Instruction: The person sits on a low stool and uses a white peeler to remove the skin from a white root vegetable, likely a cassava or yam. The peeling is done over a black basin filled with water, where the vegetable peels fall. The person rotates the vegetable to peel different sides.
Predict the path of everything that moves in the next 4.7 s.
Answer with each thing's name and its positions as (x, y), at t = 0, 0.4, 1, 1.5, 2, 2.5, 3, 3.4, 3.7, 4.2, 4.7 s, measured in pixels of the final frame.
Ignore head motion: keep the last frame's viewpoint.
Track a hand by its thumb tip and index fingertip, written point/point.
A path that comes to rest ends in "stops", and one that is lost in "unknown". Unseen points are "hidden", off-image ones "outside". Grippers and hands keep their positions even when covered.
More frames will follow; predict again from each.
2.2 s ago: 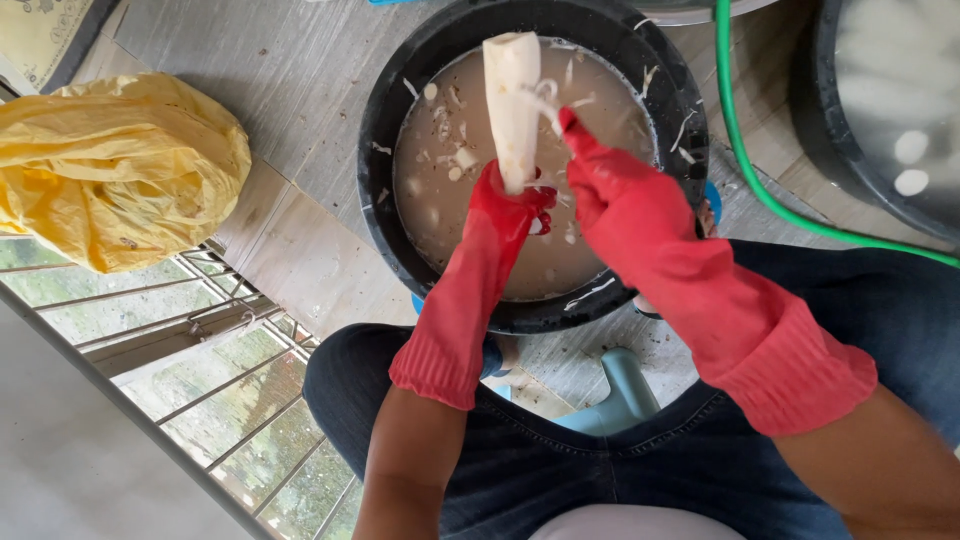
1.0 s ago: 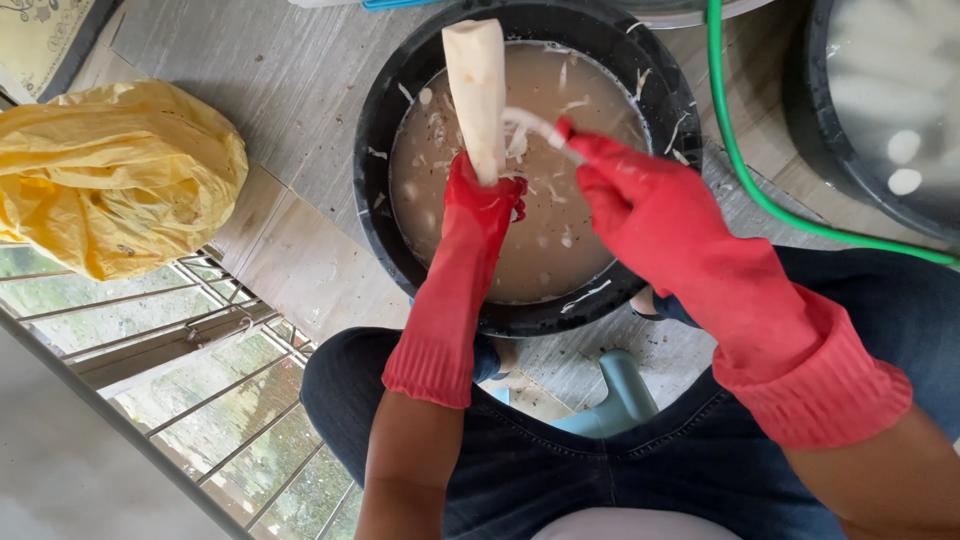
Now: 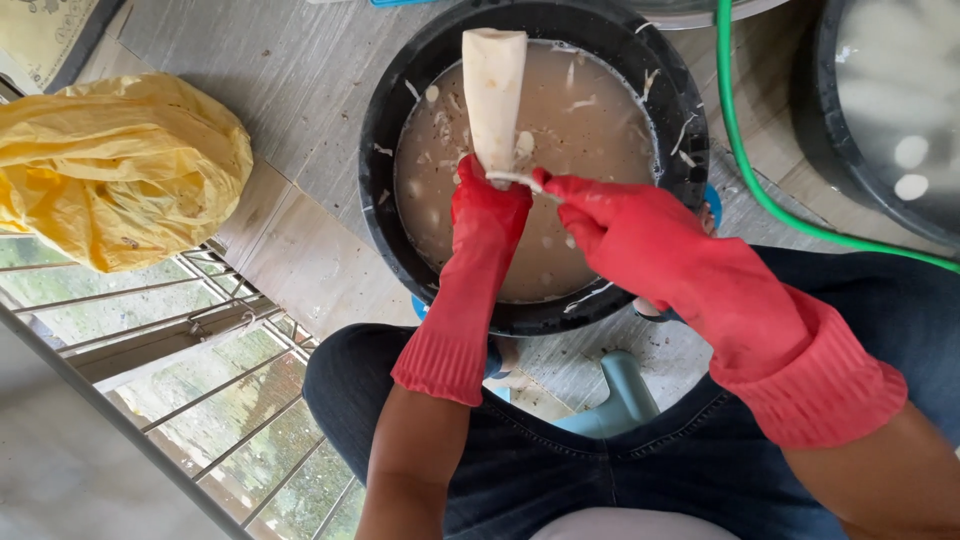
white cassava root: (494, 104) (517, 101) (509, 96) (525, 99) (509, 95) (490, 99) (540, 90) (541, 103) (503, 102) (516, 91) (502, 87)
white Y-shaped peeler: (533, 183) (585, 89) (578, 114) (598, 76) (556, 121) (567, 127) (568, 148) (589, 110) (601, 75) (591, 84) (561, 130)
left hand: (528, 182)/(478, 161) (533, 183)/(492, 163) (517, 181)/(480, 160) (526, 190)/(488, 162) (519, 179)/(479, 160) (520, 174)/(493, 156) (545, 173)/(525, 161) (580, 196)/(560, 167) (548, 187)/(510, 156) (540, 173)/(505, 152) (526, 176)/(477, 132)
right hand: (599, 185)/(601, 124) (579, 162)/(583, 127) (593, 170)/(588, 118) (601, 145)/(617, 117) (583, 142)/(592, 156) (587, 164)/(582, 134) (581, 140)/(570, 129) (600, 122)/(588, 108) (625, 120)/(615, 94) (601, 143)/(599, 87) (560, 183)/(559, 139)

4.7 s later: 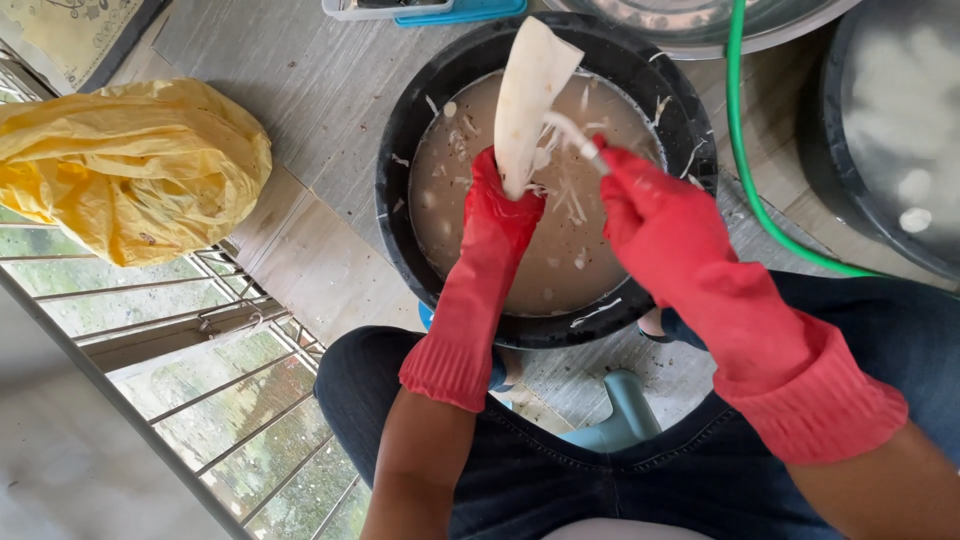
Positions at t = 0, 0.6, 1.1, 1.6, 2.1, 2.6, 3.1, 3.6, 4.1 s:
white cassava root: (525, 105) (517, 108) (529, 111) (528, 114) (507, 109) (520, 117) (498, 193) (542, 218) (530, 147)
white Y-shaped peeler: (583, 145) (575, 144) (543, 193) (540, 195) (603, 128) (551, 186) (609, 190) (594, 215) (596, 129)
left hand: (543, 190)/(498, 147) (537, 188)/(486, 150) (525, 195)/(480, 149) (519, 181)/(478, 153) (524, 191)/(489, 157) (533, 197)/(499, 163) (510, 223)/(490, 226) (544, 257)/(525, 249) (550, 210)/(522, 185)
right hand: (581, 195)/(580, 154) (563, 228)/(561, 186) (563, 243)/(564, 207) (568, 240)/(572, 210) (604, 206)/(610, 183) (596, 209)/(607, 193) (610, 193)/(616, 184) (592, 216)/(600, 222) (604, 151)/(606, 140)

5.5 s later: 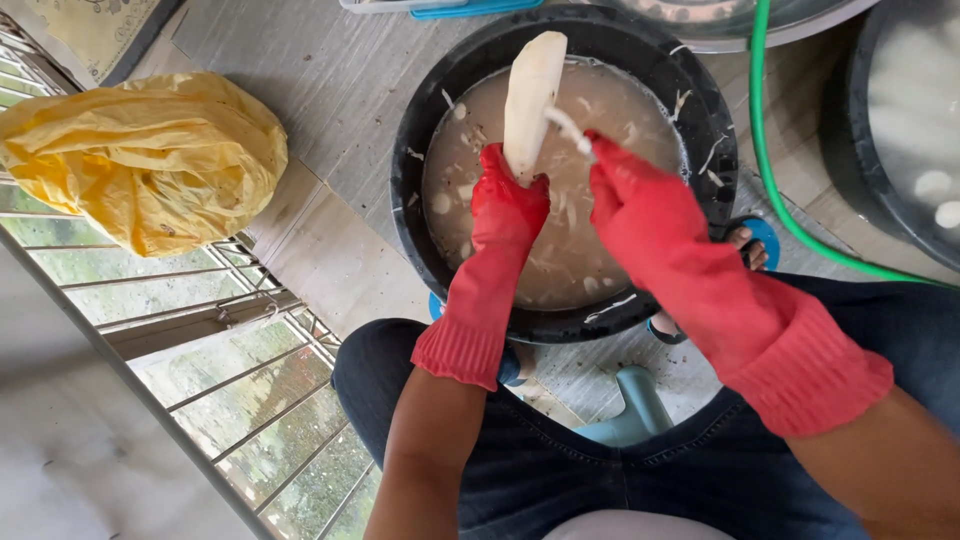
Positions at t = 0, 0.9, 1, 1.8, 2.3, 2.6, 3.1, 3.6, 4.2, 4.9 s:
white cassava root: (530, 108) (532, 105) (545, 101) (527, 145) (539, 159) (539, 176) (517, 156) (543, 174) (487, 159) (509, 146)
white Y-shaped peeler: (579, 139) (579, 157) (585, 145) (626, 113) (610, 144) (594, 176) (642, 154) (595, 182) (627, 160) (618, 144)
left hand: (544, 179)/(509, 161) (579, 183)/(554, 163) (583, 179)/(544, 150) (556, 198)/(536, 156) (544, 205)/(545, 141) (544, 207)/(564, 152) (505, 201)/(538, 128) (551, 201)/(567, 153) (505, 195)/(508, 132) (505, 173)/(521, 115)
right hand: (572, 204)/(581, 160) (600, 202)/(578, 162) (601, 202)/(582, 173) (645, 152)/(624, 114) (667, 181)/(626, 122) (683, 203)/(606, 157) (706, 175)/(678, 162) (676, 195)/(665, 199) (681, 176)/(631, 141) (675, 183)/(618, 135)

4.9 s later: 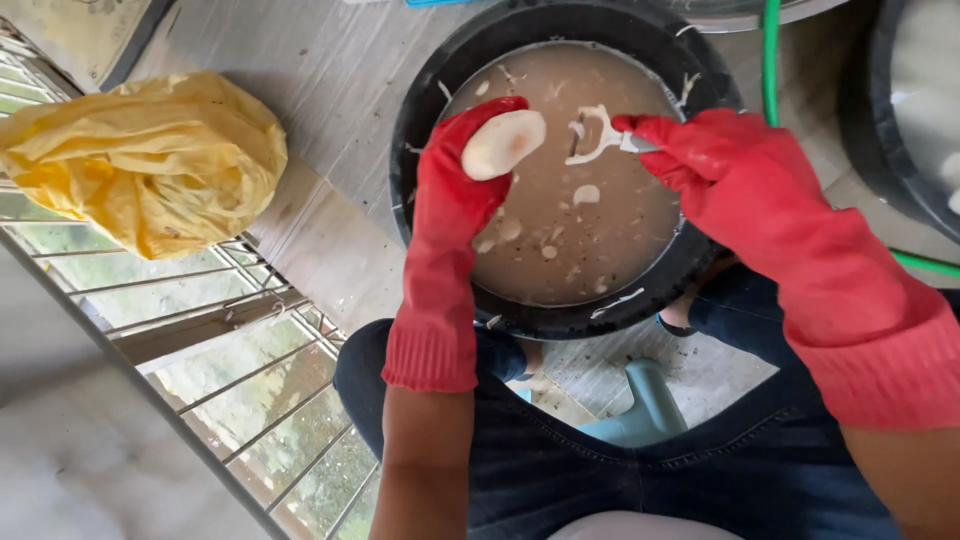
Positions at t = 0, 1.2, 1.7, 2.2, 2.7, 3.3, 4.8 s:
white cassava root: (501, 145) (530, 179) (530, 182) (522, 162) (525, 168) (523, 170) (497, 169)
white Y-shaped peeler: (617, 138) (587, 169) (594, 177) (589, 161) (591, 171) (579, 169) (590, 170)
left hand: (498, 173)/(512, 113) (538, 224)/(543, 157) (525, 215)/(540, 154) (535, 182)/(534, 131) (538, 195)/(546, 139) (529, 201)/(538, 143) (535, 178)/(549, 133)
right hand: (679, 178)/(617, 128) (664, 190)/(606, 163) (674, 187)/(659, 187) (644, 189)/(603, 138) (676, 189)/(664, 202) (666, 191)/(655, 193) (664, 187)/(621, 175)

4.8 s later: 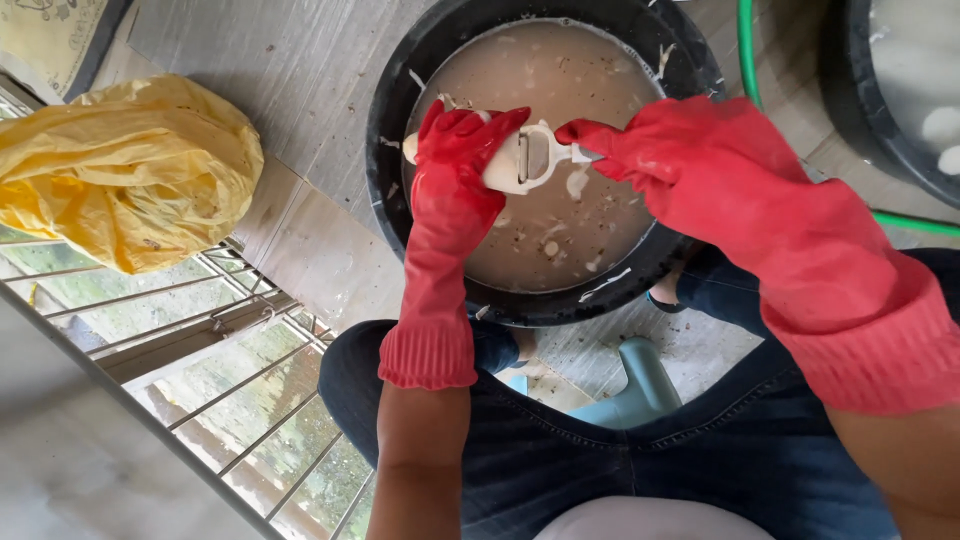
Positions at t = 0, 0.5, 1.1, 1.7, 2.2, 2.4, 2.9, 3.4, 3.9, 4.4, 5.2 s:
white cassava root: (473, 156) (473, 149) (474, 146) (481, 154) (462, 148) (483, 144) (480, 140) (586, 160) (578, 168) (549, 179) (525, 166)
white Y-shaped peeler: (567, 152) (567, 146) (577, 148) (575, 171) (609, 166) (575, 144) (601, 130) (699, 25) (629, 46) (633, 44) (592, 114)
left hand: (514, 163)/(523, 114) (509, 157)/(523, 108) (505, 154)/(526, 108) (514, 170)/(530, 116) (497, 149)/(501, 99) (528, 135)/(523, 102) (457, 127)/(454, 69) (552, 156)/(580, 146) (554, 156)/(611, 168) (575, 177)/(550, 142) (561, 157)/(517, 130)
right hand: (644, 165)/(599, 155) (624, 173)/(574, 129) (601, 127)/(600, 193) (599, 159)/(658, 232) (645, 185)/(658, 203) (642, 167)/(591, 121) (613, 138)/(578, 152) (698, 49)/(646, 59) (631, 78)/(606, 75) (634, 77)/(622, 54) (582, 153)/(583, 124)

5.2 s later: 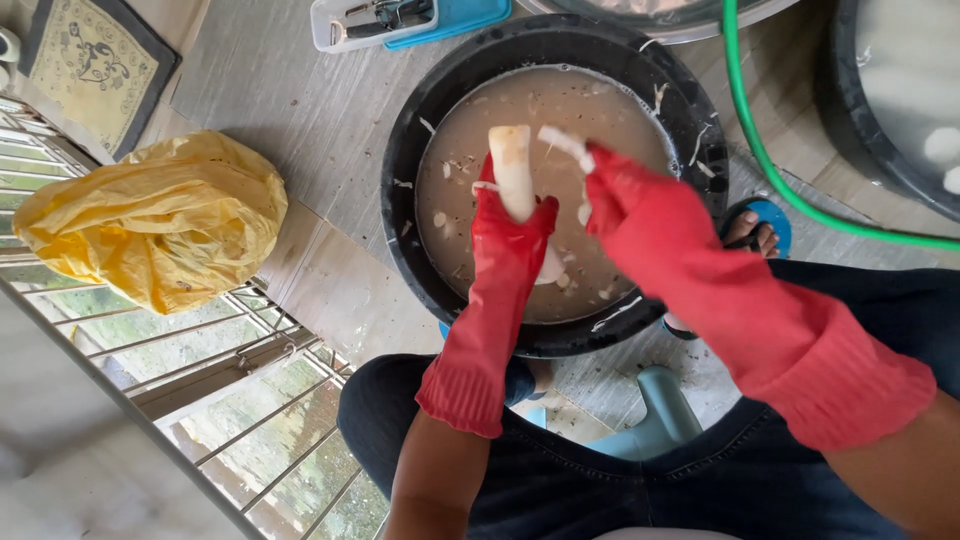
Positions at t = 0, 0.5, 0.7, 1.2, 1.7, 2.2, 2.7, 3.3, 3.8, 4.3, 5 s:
white cassava root: (523, 202) (531, 191) (528, 191) (523, 184) (540, 186) (530, 185) (532, 183) (562, 224) (555, 216) (530, 211) (530, 198)
white Y-shaped peeler: (581, 154) (592, 144) (560, 186) (571, 175) (600, 145) (593, 158) (591, 162) (588, 141) (578, 167) (559, 216) (552, 214)
left hand: (556, 193)/(514, 171) (563, 195)/(506, 170) (548, 205)/(494, 153) (545, 183)/(567, 196) (572, 189)/(546, 159) (539, 211)/(495, 140) (557, 207)/(513, 149) (622, 238)/(589, 201) (583, 218)/(556, 200) (570, 200)/(551, 187) (550, 204)/(524, 203)
right hand: (573, 191)/(575, 163) (570, 192)/(570, 161) (567, 215)/(565, 185) (577, 208)/(567, 181) (586, 148)/(601, 170) (589, 192)/(585, 168) (553, 178)/(568, 174) (585, 148)/(584, 150) (580, 178)/(588, 170) (572, 196)/(580, 193) (552, 209)/(564, 217)

